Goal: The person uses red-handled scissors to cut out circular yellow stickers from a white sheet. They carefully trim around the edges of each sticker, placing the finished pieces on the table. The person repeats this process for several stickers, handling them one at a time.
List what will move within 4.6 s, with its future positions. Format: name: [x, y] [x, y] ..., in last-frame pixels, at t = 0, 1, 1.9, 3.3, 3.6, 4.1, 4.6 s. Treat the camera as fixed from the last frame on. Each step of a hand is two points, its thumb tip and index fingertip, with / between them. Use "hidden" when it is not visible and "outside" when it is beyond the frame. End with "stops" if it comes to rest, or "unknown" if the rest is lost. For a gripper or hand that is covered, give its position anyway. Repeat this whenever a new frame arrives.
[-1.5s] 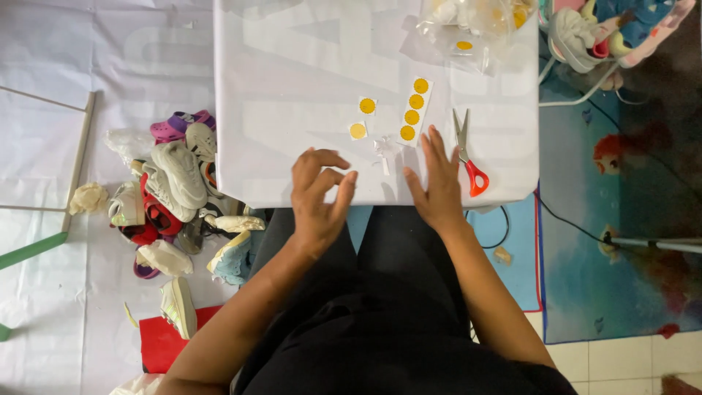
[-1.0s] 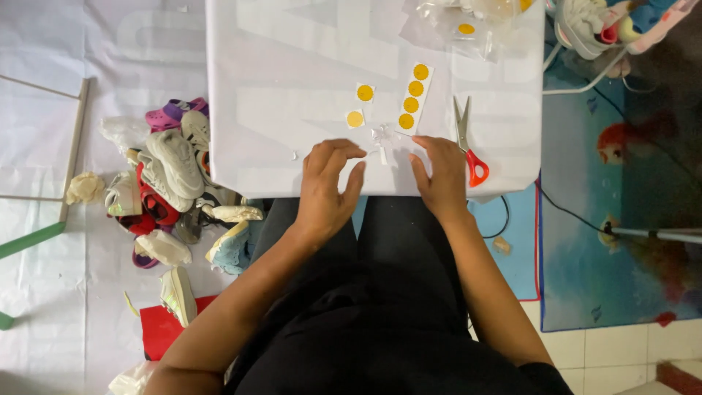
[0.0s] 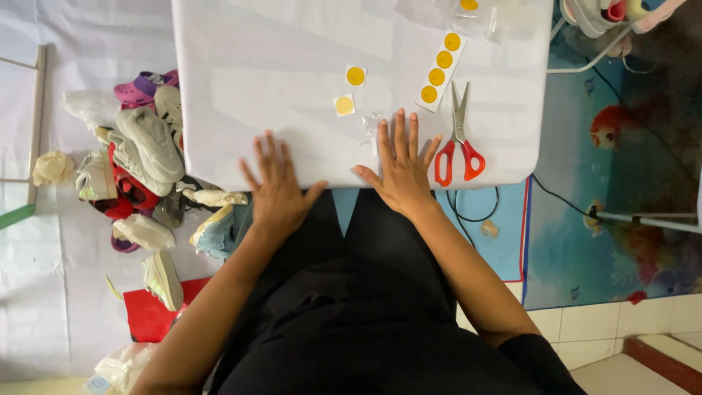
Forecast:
left hand: [328, 185]/[283, 143] [287, 141]/[285, 135] [295, 147]/[294, 144] stops
right hand: [355, 167]/[384, 122] [402, 215]/[406, 217] [386, 217]/[386, 212] [355, 168]/[358, 117] [340, 187]/[342, 134] [353, 207]/[348, 164] [327, 186]/[331, 135]

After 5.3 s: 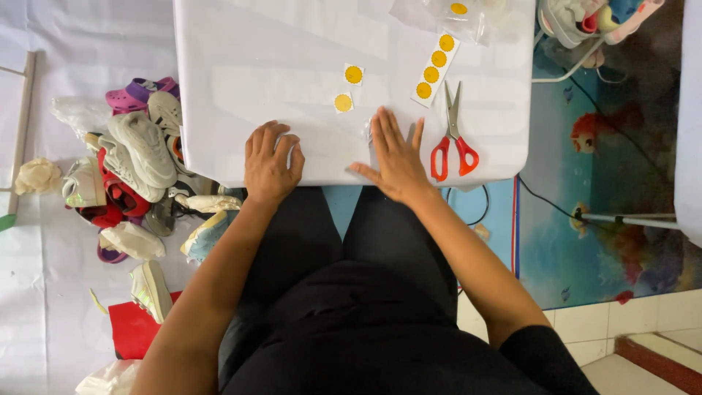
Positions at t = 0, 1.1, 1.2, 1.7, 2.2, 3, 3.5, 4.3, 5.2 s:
red-handled scissors: [453, 135] [453, 135] [453, 135] [453, 135] [453, 135] [454, 132] [452, 141] [426, 141] [394, 185]
round yellow sticker: [342, 102] [342, 102] [342, 102] [342, 102] [342, 102] [335, 104] [302, 137] [346, 129] [378, 128]
left hand: [295, 145]/[295, 142] [358, 163]/[358, 136] [339, 154]/[338, 129] [317, 149]/[318, 142] [319, 150]/[317, 151] [337, 110]/[327, 98] [308, 136]/[307, 135] [349, 135]/[345, 120] [379, 134]/[367, 117]
right hand: [349, 165]/[373, 118] [354, 193]/[369, 147] [345, 207]/[348, 162] [358, 150]/[382, 101] [399, 154]/[395, 143] [443, 165]/[452, 164] [438, 167]/[461, 170] [382, 171]/[389, 147] [383, 229]/[373, 216]

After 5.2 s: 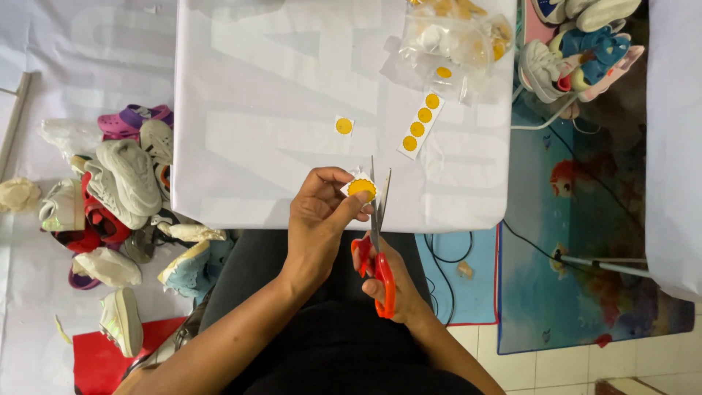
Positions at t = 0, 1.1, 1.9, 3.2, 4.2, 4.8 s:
round yellow sticker: [361, 191] [370, 207] [370, 209] [363, 208] [358, 207] [358, 215]
left hand: [362, 196]/[351, 178] [372, 213]/[371, 187] [374, 215]/[372, 189] [361, 216]/[373, 190] [358, 212]/[361, 190] [356, 219]/[364, 195]
right hand: [362, 288]/[354, 269] [368, 294]/[355, 275] [369, 279]/[359, 281] [367, 281]/[365, 290] [363, 279]/[365, 292] [369, 286]/[365, 297]

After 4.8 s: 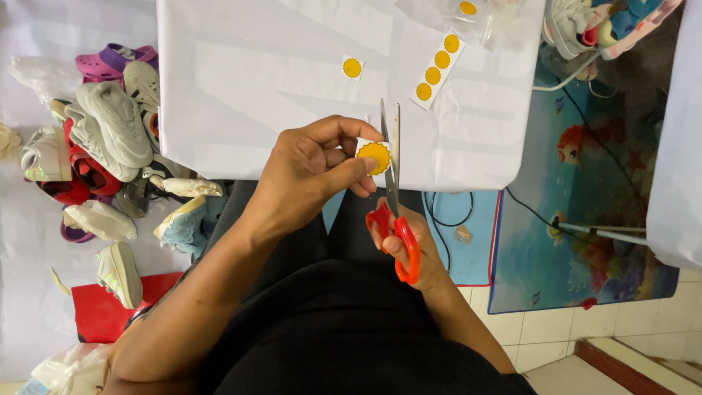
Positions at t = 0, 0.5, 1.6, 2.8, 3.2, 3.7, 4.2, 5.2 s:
left hand: [369, 164]/[379, 138] [367, 158]/[367, 129] [367, 158]/[378, 134] [364, 150]/[381, 131] [362, 148]/[365, 132] [367, 153]/[370, 137] [371, 153]/[360, 121] [364, 151]/[369, 129]
right hand: [378, 239]/[372, 252] [381, 240]/[372, 247] [387, 241]/[377, 250] [388, 238]/[375, 249] [384, 242]/[370, 243] [382, 243]/[369, 243] [382, 225]/[376, 231] [381, 226]/[380, 235]

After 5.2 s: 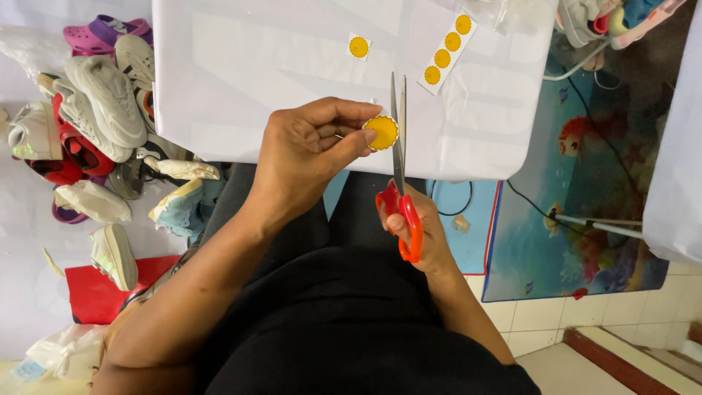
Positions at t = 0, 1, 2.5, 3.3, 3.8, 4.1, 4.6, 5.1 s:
red-handled scissors: [399, 179] [398, 181] [387, 155] [407, 157] [417, 150] [421, 151] stops
round yellow sticker: [380, 133] [376, 140] [309, 98] hidden hidden hidden hidden hidden
left hand: [375, 135]/[381, 111] [374, 133]/[369, 112] [313, 108]/[308, 83] [323, 90]/[328, 62] [344, 187]/[345, 182] [348, 137]/[355, 134] [350, 156]/[350, 154] [340, 172]/[342, 170]
right hand: [388, 214]/[386, 223] [398, 221]/[379, 205] [380, 172]/[375, 200] [381, 179]/[377, 190] [392, 168]/[380, 178] [397, 171]/[385, 181] stops

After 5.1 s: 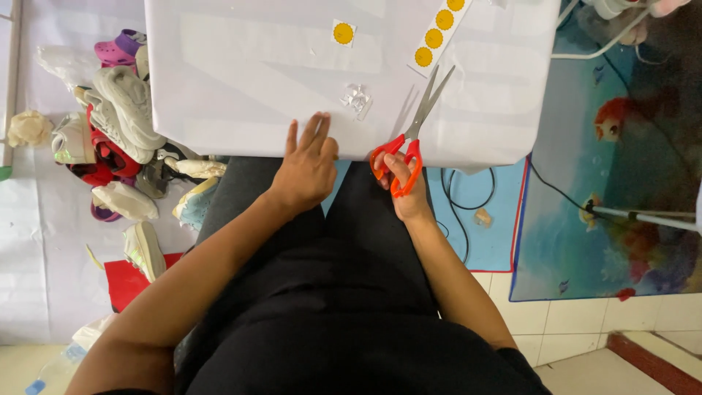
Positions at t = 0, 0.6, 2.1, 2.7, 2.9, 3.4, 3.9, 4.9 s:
red-handled scissors: [411, 134] [415, 136] [452, 141] [477, 168] [477, 164] [471, 167] [471, 184] [477, 189]
left hand: [328, 160]/[330, 158] [272, 140]/[285, 127] [368, 113]/[372, 108] [351, 132]/[356, 129] [338, 134]/[346, 128] [327, 124]/[334, 116] [400, 162]/[412, 151] [369, 181]/[369, 185]
right hand: [389, 155]/[378, 167] [390, 157]/[379, 168] [428, 152]/[406, 159] [447, 175]/[432, 177] [445, 173]/[431, 174] [438, 177]/[424, 181] [437, 195]/[424, 196] [445, 195]/[432, 196]

